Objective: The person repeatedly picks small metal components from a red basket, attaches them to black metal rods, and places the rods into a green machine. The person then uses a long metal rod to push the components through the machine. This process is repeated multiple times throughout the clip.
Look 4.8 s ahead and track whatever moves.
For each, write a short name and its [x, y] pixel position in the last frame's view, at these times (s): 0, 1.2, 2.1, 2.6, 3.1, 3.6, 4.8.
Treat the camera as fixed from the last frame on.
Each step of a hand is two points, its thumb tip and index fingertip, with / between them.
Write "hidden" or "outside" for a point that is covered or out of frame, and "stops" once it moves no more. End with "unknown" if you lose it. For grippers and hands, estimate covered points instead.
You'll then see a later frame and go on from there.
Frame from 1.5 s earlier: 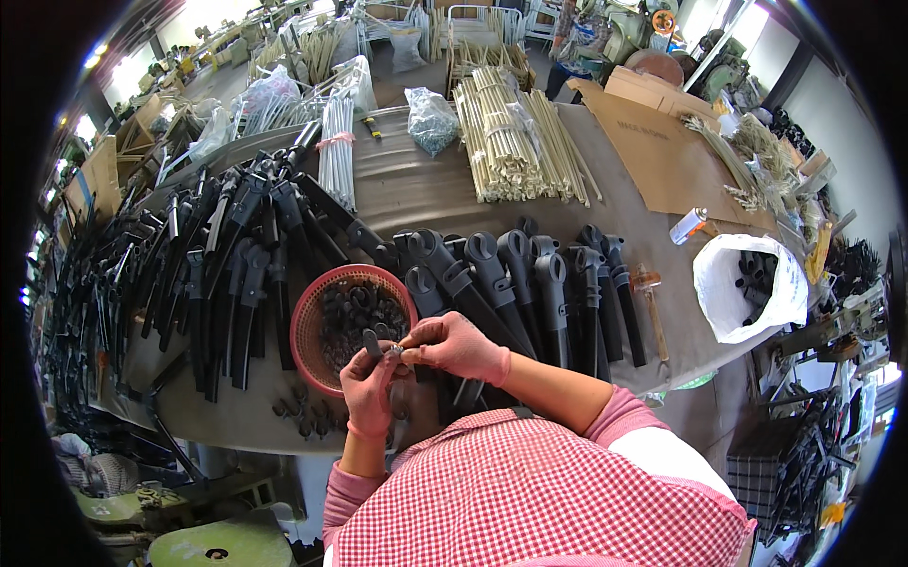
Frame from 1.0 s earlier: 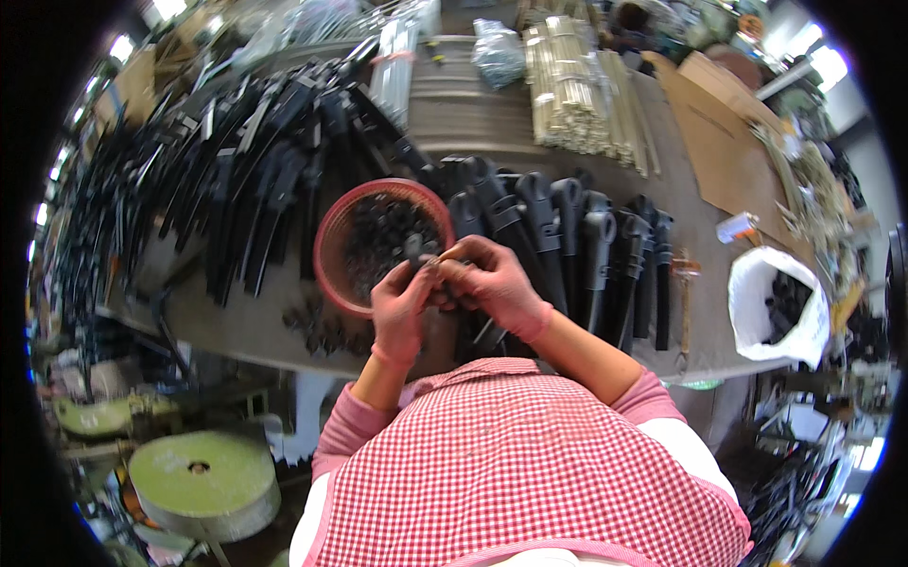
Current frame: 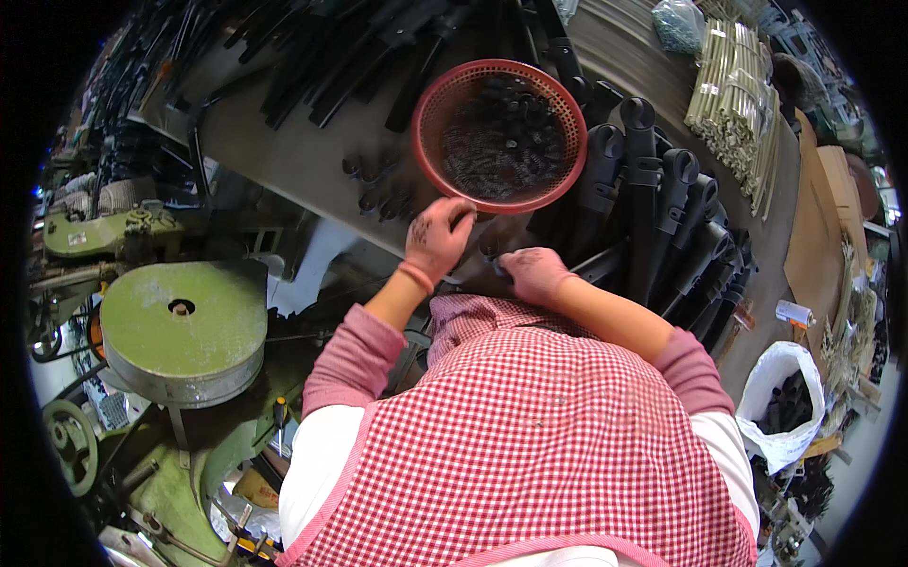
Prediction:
small dark lever clip: hidden [565, 174] [526, 250] hidden hidden hidden hidden
small dark lever clip: hidden hidden hidden [478, 132] [504, 144] [542, 146] [520, 149]
left hand: [474, 218]/[474, 212] [546, 176]/[552, 174] [510, 150]/[514, 142] [470, 140]/[473, 134] [502, 154]/[505, 145] [523, 174]/[537, 165] [518, 136]/[522, 144]
right hand: [514, 279]/[513, 271] [574, 188]/[566, 180] [526, 246]/[529, 239] [536, 177]/[538, 177] [536, 151]/[532, 147] [578, 158]/[561, 146] [544, 165]/[539, 158]

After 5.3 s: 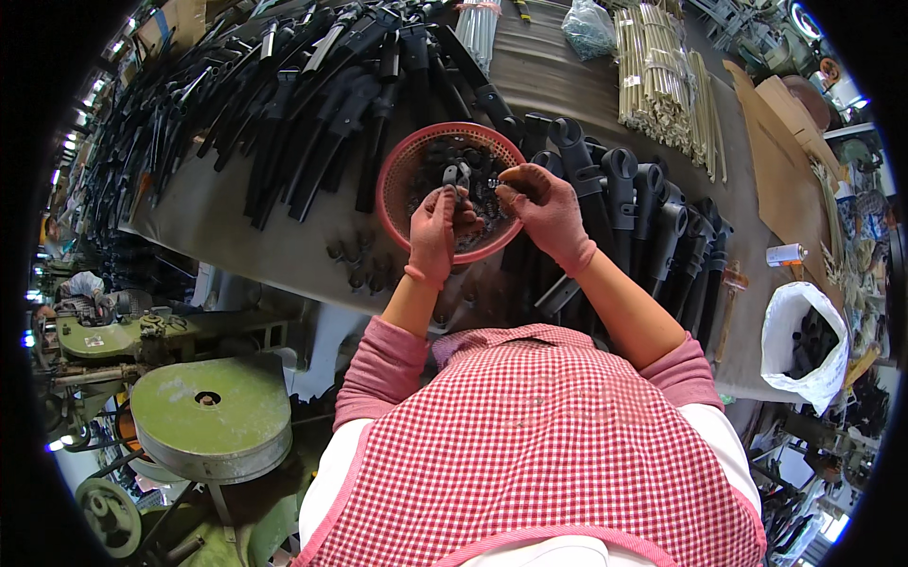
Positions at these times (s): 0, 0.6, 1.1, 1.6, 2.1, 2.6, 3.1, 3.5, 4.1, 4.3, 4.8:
black rod with grey socket head: [590, 198] [590, 198] [585, 207] [575, 398] [461, 564] outside outside outside outside outside [400, 566]
small dark lever clip: [453, 177] [558, 230] [680, 287] [566, 268] [471, 514] [422, 561] [408, 561] [381, 564] [376, 563] [377, 551] [377, 547]
left hand: [451, 189]/[465, 193] [547, 237]/[551, 235] [604, 226]/[565, 213] [575, 426]/[546, 416] [475, 545]/[433, 557] outside outside outside outside [413, 560]/[389, 562] [415, 556]/[392, 558]
right hand: [500, 192]/[498, 180] [556, 257]/[564, 236] [678, 299]/[679, 282] [588, 255]/[560, 247] [464, 506]/[479, 512] [422, 555]/[441, 560] [411, 559]/[409, 554] [379, 562]/[379, 558] [375, 563]/[378, 554] [376, 549]/[381, 543] [378, 543]/[386, 539]

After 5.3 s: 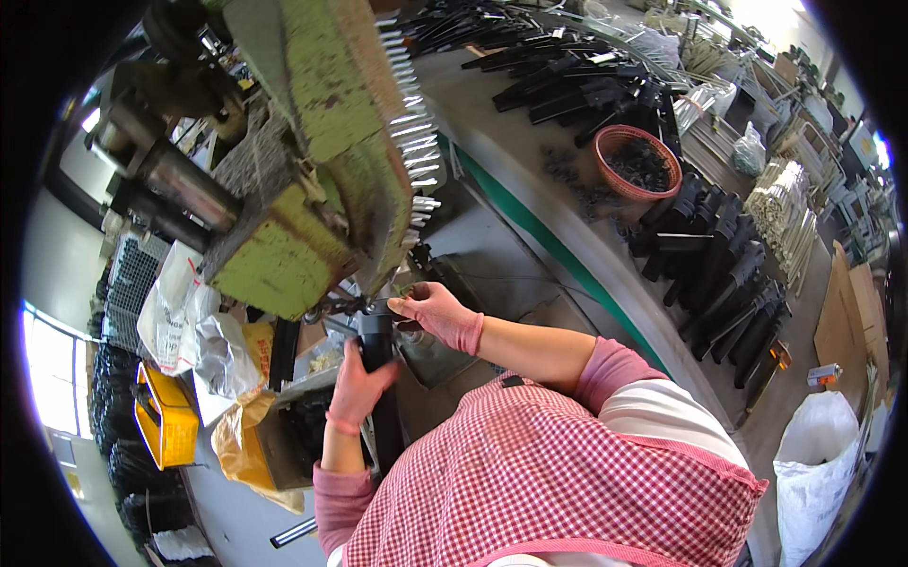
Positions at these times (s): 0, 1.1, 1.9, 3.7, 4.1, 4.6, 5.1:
screwdriver with yellow and black handle: [387, 256] [387, 256] [463, 255] [505, 126] [498, 223] [369, 267] [386, 258]
left hand: [397, 368]/[372, 348] [516, 378]/[508, 369] [486, 307]/[473, 304] [483, 143]/[490, 139] [507, 329]/[499, 312] [453, 459]/[447, 455] [486, 333]/[488, 329]
right hand: [395, 299]/[406, 306] [478, 188]/[474, 191] [493, 275]/[481, 272] [517, 236]/[492, 203] [502, 249]/[502, 246] [381, 277]/[375, 274] [674, 239]/[687, 235]

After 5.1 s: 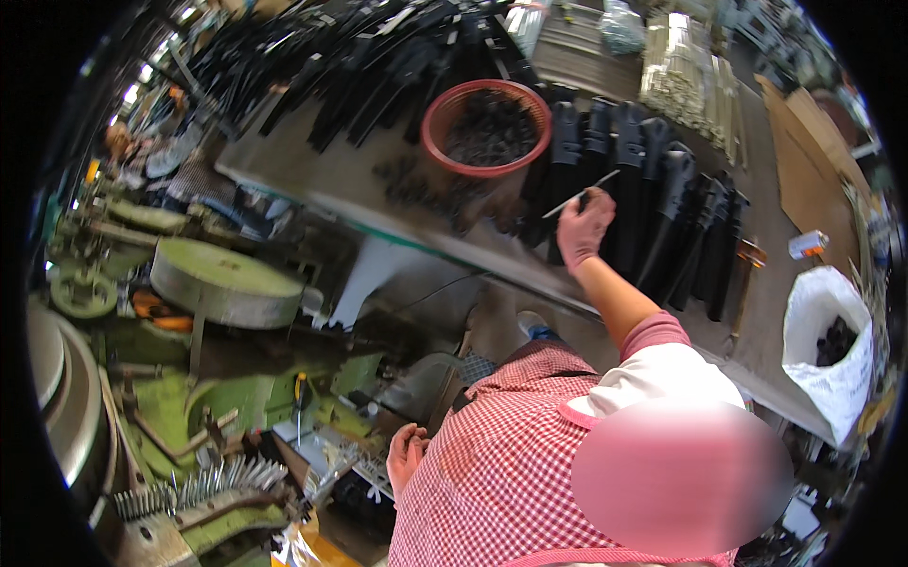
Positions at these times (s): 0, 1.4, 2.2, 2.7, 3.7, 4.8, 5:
black rod with grey socket head: [624, 184] [405, 361] [388, 459] [373, 475] [358, 472] [389, 468] [430, 402]
small dark lever clip: hidden [497, 222] [373, 435] [338, 463] [333, 459] [376, 442] [427, 364]
left hand: [414, 435]/[415, 425] [433, 400]/[408, 388] [397, 468]/[356, 471] [377, 483]/[345, 493] [371, 481]/[343, 483] [430, 515]/[409, 495] [431, 463]/[416, 445]
right hand: [569, 206]/[583, 194] [500, 244]/[497, 224] [378, 428]/[372, 424] [341, 453]/[345, 449] [332, 455]/[344, 448] [390, 456]/[385, 450] [420, 408]/[417, 410]

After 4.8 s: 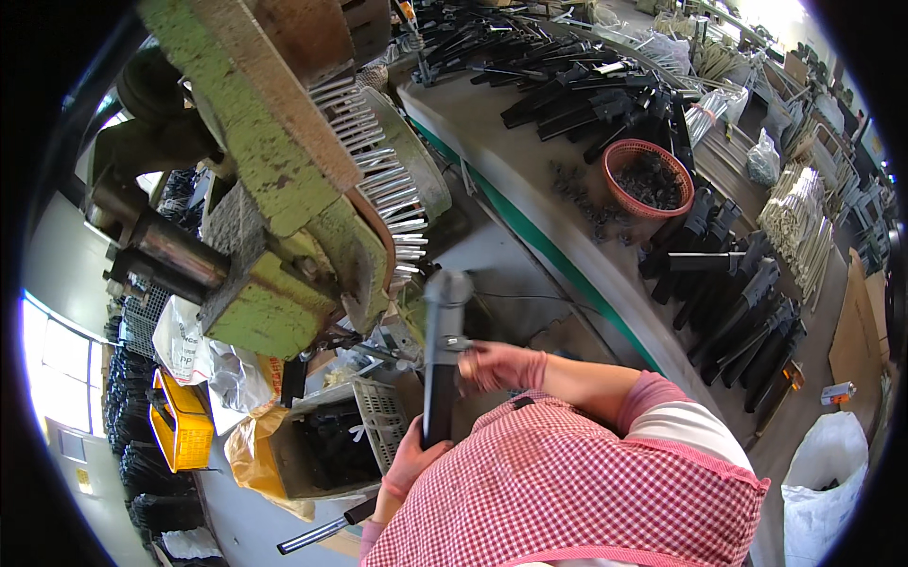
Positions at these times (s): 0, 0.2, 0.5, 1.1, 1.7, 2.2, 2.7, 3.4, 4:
black rod with grey socket head: [440, 383] [510, 347] [550, 96] hidden hidden hidden hidden hidden hidden
black rod with grey socket head: [738, 309] [738, 309] [738, 309] [742, 306] [564, 236] [526, 291] [520, 328] [459, 359] [427, 368]
small dark lever clip: [455, 344] [540, 306] hidden hidden hidden hidden hidden hidden hidden
small dark lever clip: hidden hidden hidden hidden hidden [631, 240] [506, 164] [478, 327] [423, 332]
left hand: [454, 443]/[442, 416] [489, 393]/[482, 373] [508, 371]/[504, 360] [546, 335]/[544, 325] [580, 265]/[575, 248] [546, 313]/[533, 296] [530, 344]/[490, 294] [481, 367]/[438, 345] [450, 370]/[404, 359]
right hand: [462, 362]/[454, 360] [510, 340]/[502, 344] [549, 130]/[552, 123] [736, 299]/[751, 311] [632, 252]/[640, 245] [631, 245]/[642, 239] [521, 175]/[518, 181] [490, 311]/[485, 313] [437, 321]/[440, 319]

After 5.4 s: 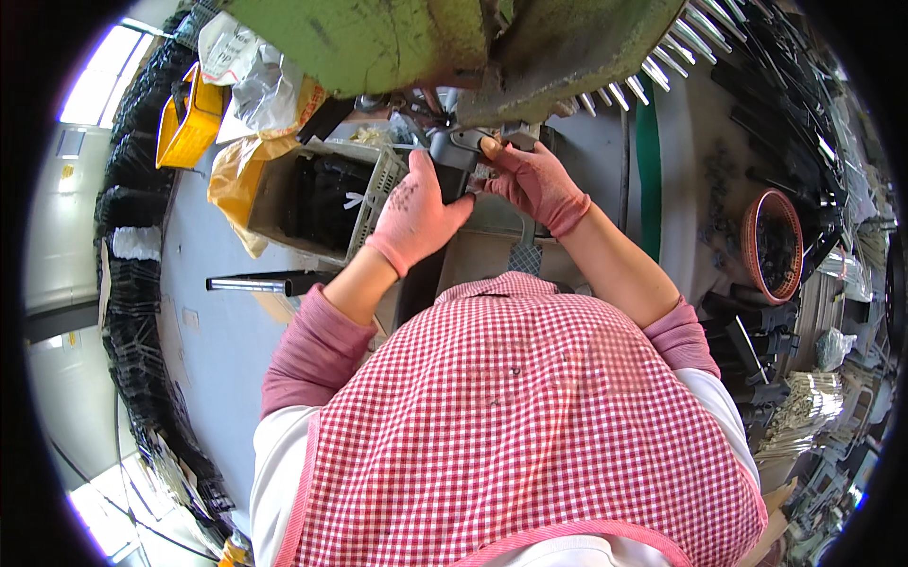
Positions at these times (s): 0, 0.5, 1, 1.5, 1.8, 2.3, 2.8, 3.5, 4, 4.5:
black rod with grey socket head: [445, 187] [440, 189] [445, 190] [450, 188] [431, 182] [550, 247] [804, 125] hidden hidden hidden
black rod with grey socket head: hidden hidden hidden hidden hidden hidden hidden [750, 374] [663, 202] [615, 230]
small dark lever clip: [472, 140] [462, 140] [473, 151] [480, 153] [466, 153] [624, 214] hidden hidden hidden hidden
left hand: [467, 197]/[429, 168] [466, 198]/[422, 180] [464, 206]/[429, 180] [465, 201]/[433, 178] [455, 195]/[425, 161] [526, 282]/[515, 261] [562, 273]/[560, 264] [653, 280]/[657, 265] [644, 240]/[637, 218] [597, 266]/[587, 228]
right hand: [493, 144]/[488, 136] [477, 136]/[475, 137] [498, 156]/[492, 156] [501, 158]/[502, 159] [484, 151]/[488, 149] [575, 224]/[571, 223] [787, 140]/[797, 142] [751, 353]/[748, 358] [705, 256]/[715, 264] [711, 251]/[715, 257]

